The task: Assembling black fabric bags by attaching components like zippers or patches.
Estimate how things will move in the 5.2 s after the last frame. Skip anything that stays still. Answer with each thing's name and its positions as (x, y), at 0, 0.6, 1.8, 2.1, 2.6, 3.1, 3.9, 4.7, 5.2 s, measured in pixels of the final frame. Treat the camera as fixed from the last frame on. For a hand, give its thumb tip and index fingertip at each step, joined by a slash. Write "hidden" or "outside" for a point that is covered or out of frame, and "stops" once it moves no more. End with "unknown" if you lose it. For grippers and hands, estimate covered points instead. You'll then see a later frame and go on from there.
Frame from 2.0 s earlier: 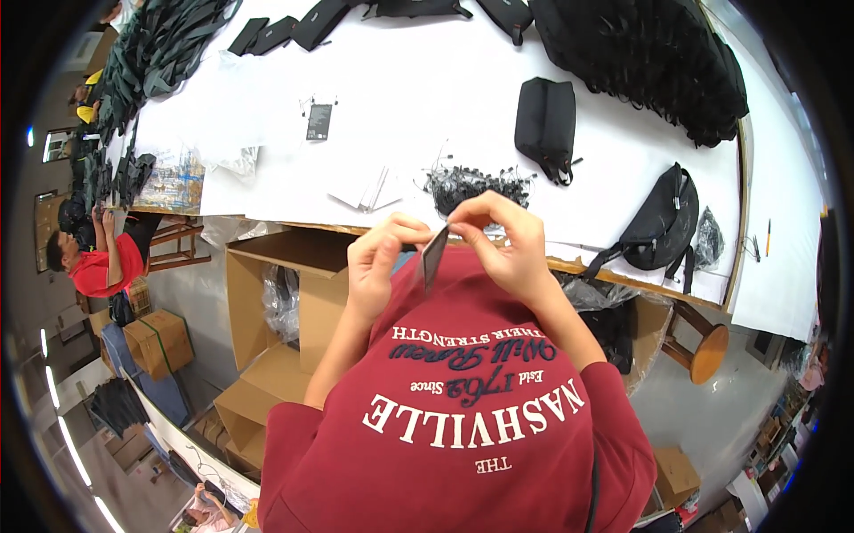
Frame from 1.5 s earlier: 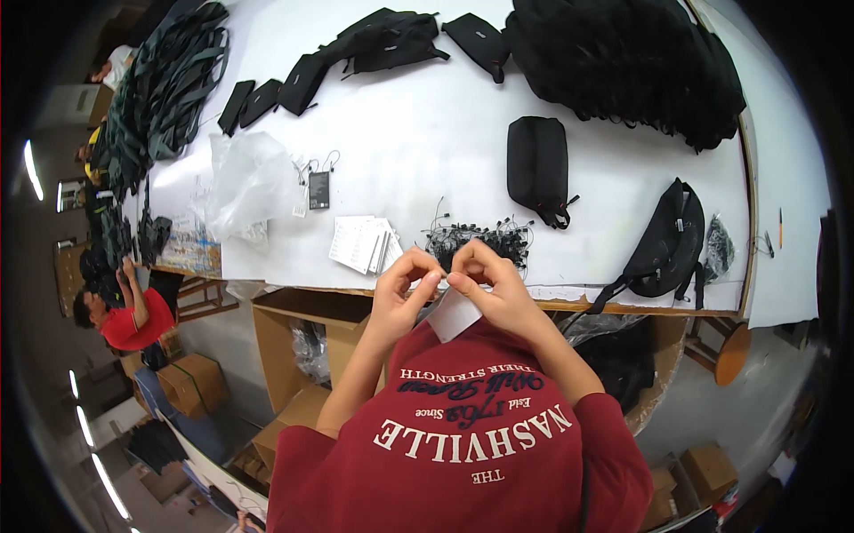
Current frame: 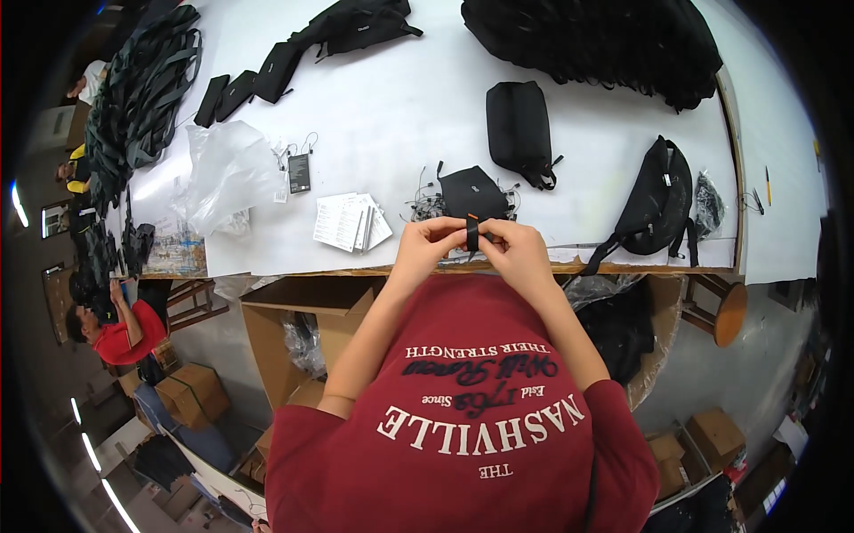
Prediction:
black zip pouch: (472, 196) (465, 206) (464, 210) (457, 213) (466, 206) (481, 226) (468, 271) (456, 284) (446, 298)
black and white hang tag: hidden (479, 247) (475, 272) (503, 275) (512, 293) hidden hidden hidden hidden
left hand: (465, 234)/(472, 226) (459, 237)/(459, 234) (473, 251)/(469, 254) (482, 278)/(477, 276) (502, 299)/(499, 293) (462, 242)/(472, 225) (441, 284)/(447, 281) (436, 303)/(443, 301) (427, 319)/(436, 316)
right hand: (479, 238)/(480, 231) (498, 236)/(496, 229) (483, 244)/(484, 231) (472, 241)/(470, 233) (455, 241)/(478, 226) (505, 234)/(515, 230) (486, 297)/(492, 280) (478, 303)/(475, 292) (474, 313)/(467, 303)

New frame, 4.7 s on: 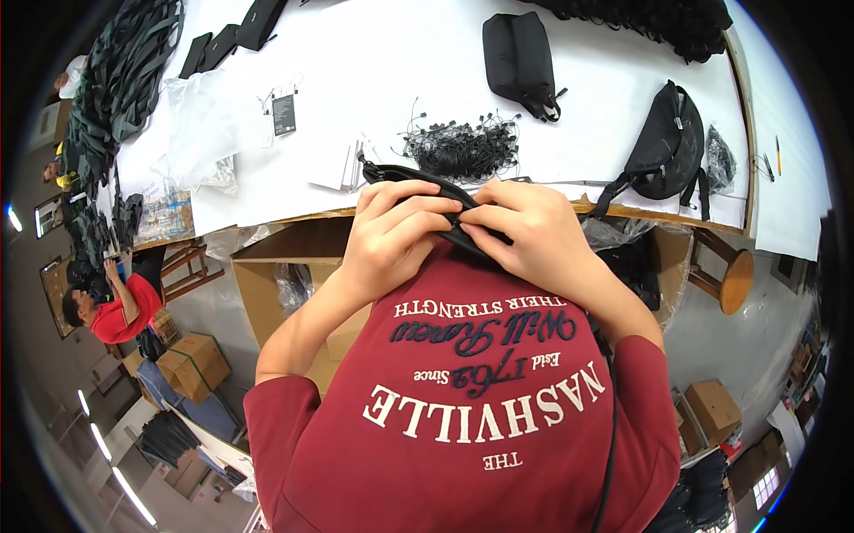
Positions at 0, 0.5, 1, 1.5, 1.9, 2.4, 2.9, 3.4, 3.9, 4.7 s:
black zip pouch: (451, 205) (440, 221) (460, 225) (424, 179) (441, 211) (440, 220) (446, 217) (450, 213) (441, 220) (358, 171)
black and white hang tag: hidden hidden (479, 182) (542, 183) (586, 67) (464, 157) (471, 138) (496, 85) (434, 124) hidden
left hand: (430, 232)/(437, 226) (419, 250)/(429, 245) (437, 253)/(468, 231) (403, 189)/(409, 179) (425, 222)/(426, 217) (432, 227)/(427, 229) (438, 230)/(427, 227) (437, 248)/(432, 237) (431, 257)/(427, 242) (363, 207)/(357, 191)
right hand: (477, 230)/(474, 217) (473, 241)/(465, 228) (496, 196)/(478, 171) (536, 174)/(527, 152) (597, 81)/(576, 93) (473, 118)/(456, 138) (483, 119)/(454, 134) (505, 91)/(477, 101) (455, 121)/(462, 153) (385, 186)/(399, 178)

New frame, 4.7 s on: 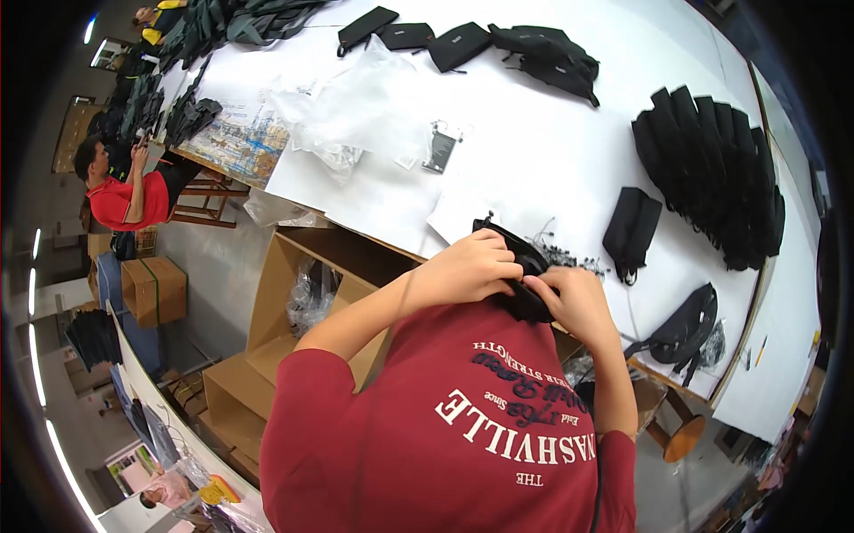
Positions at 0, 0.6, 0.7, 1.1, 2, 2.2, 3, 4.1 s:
black zip pouch: (523, 269) (511, 246) (506, 246) (503, 248) (507, 245) (512, 247) (496, 281) (585, 284)
clear plastic bag: (358, 109) (383, 110) (377, 115) (374, 123) (368, 125) (365, 132) (372, 120) (372, 120)
left hand: (503, 293)/(508, 280) (339, 130)/(340, 120) (343, 139)/(346, 127) (350, 144)/(347, 127) (330, 166)/(316, 163) (328, 182)/(316, 179) (518, 188)/(512, 176) (568, 192)/(569, 179)
right hand: (531, 289)/(538, 287) (526, 273)/(540, 274) (523, 270)/(538, 271) (522, 266)/(535, 265) (527, 262)/(538, 261) (529, 264)/(540, 261) (508, 331)/(517, 317) (594, 320)/(598, 315)

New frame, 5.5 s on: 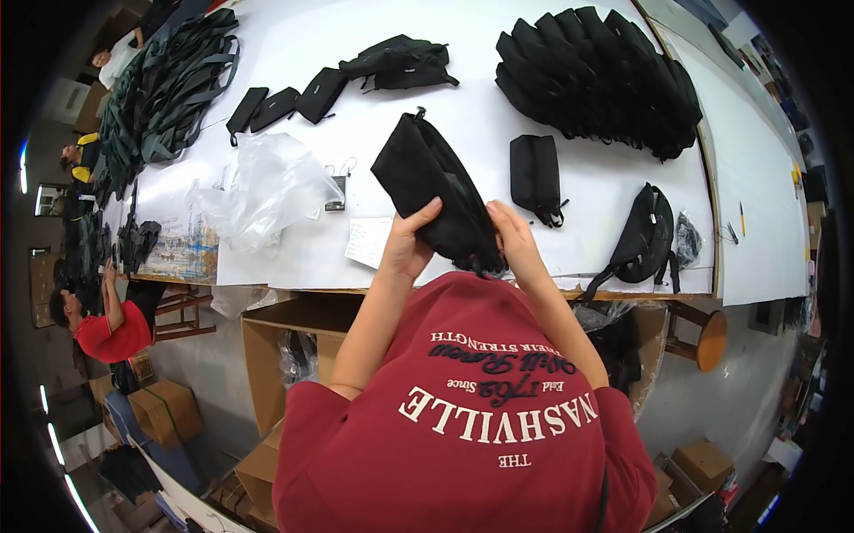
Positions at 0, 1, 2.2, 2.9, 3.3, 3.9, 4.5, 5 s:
black zip pouch: (435, 193) (445, 261) (385, 216) (394, 199) (451, 221) (461, 251) (462, 270) (461, 330)
left hand: (437, 201)/(439, 184) (443, 238)/(449, 227) (330, 146)/(352, 143) (345, 127)/(363, 131) (395, 201)/(389, 173) (416, 231)/(417, 239) (413, 285)/(425, 267) (418, 332)/(409, 316)
right hand: (497, 200)/(487, 213) (487, 208)/(492, 205) (422, 265)/(426, 255) (441, 243)/(445, 245) (503, 219)/(493, 189) (496, 257)/(496, 207) (516, 264)/(512, 258) (520, 323)/(515, 307)

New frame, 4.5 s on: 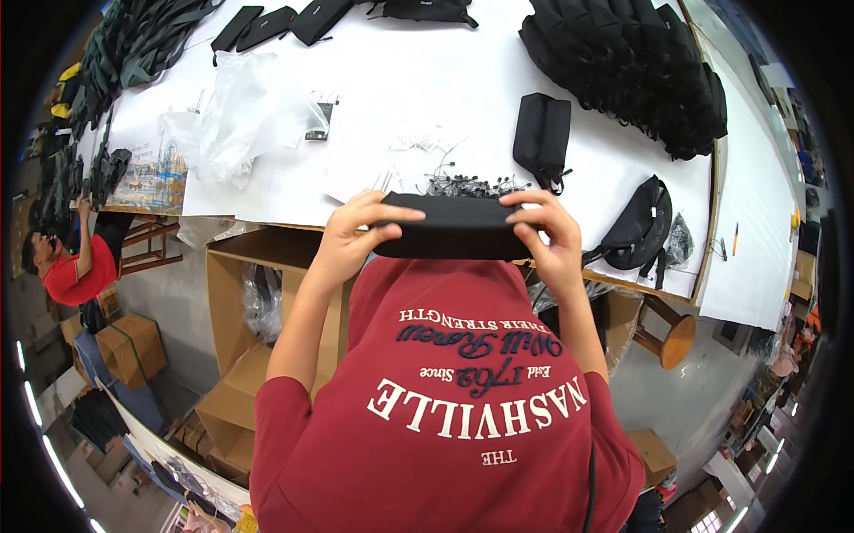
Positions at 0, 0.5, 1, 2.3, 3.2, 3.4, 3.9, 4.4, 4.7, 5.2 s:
black zip pouch: (454, 227) (444, 295) (445, 302) (468, 310) (464, 286) (463, 284) (457, 289) stops
left hand: (396, 235)/(411, 218) (397, 292)/(388, 272) (395, 300)/(386, 289) (455, 311)/(450, 297) (453, 315)/(454, 302) (445, 322)/(444, 311) (440, 324)/(438, 315) (439, 327)/(435, 318) (446, 331)/(438, 318) (437, 327)/(438, 320)
right hand: (514, 231)/(511, 223) (509, 296)/(506, 277) (499, 318)/(505, 297) (484, 307)/(491, 287) (479, 318)/(487, 304) (476, 322)/(482, 307) (472, 327)/(479, 313) stops

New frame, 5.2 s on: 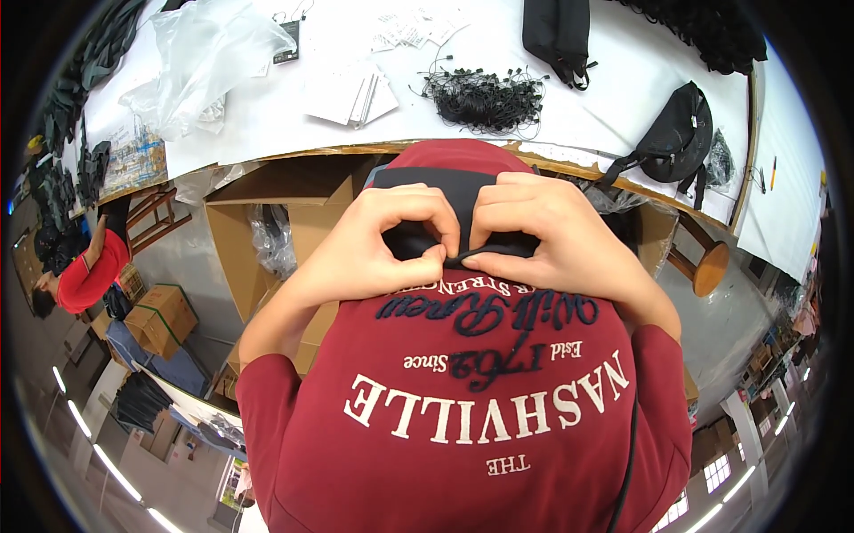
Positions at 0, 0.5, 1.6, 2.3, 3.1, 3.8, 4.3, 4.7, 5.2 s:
black zip pouch: (463, 211) (462, 208) (457, 212) (430, 200) (327, 80) outside stops
folded black zip pouch: hidden hidden hidden hidden outside outside outside (177, 6) (184, 5)
left hand: (438, 256)/(439, 247) (442, 253)/(443, 243) (436, 237)/(436, 226) (388, 184)/(377, 186) (292, 100)/(299, 64) outside outside (185, 4)/(184, 9) (187, 21)/(181, 30)
right hand: (481, 260)/(491, 243) (480, 257)/(492, 240) (476, 257)/(492, 232) (472, 212)/(476, 171) (457, 90)/(449, 77) (438, 54)/(433, 58) (416, 48)/(411, 54) (422, 52)/(415, 56) (426, 59)/(421, 62)

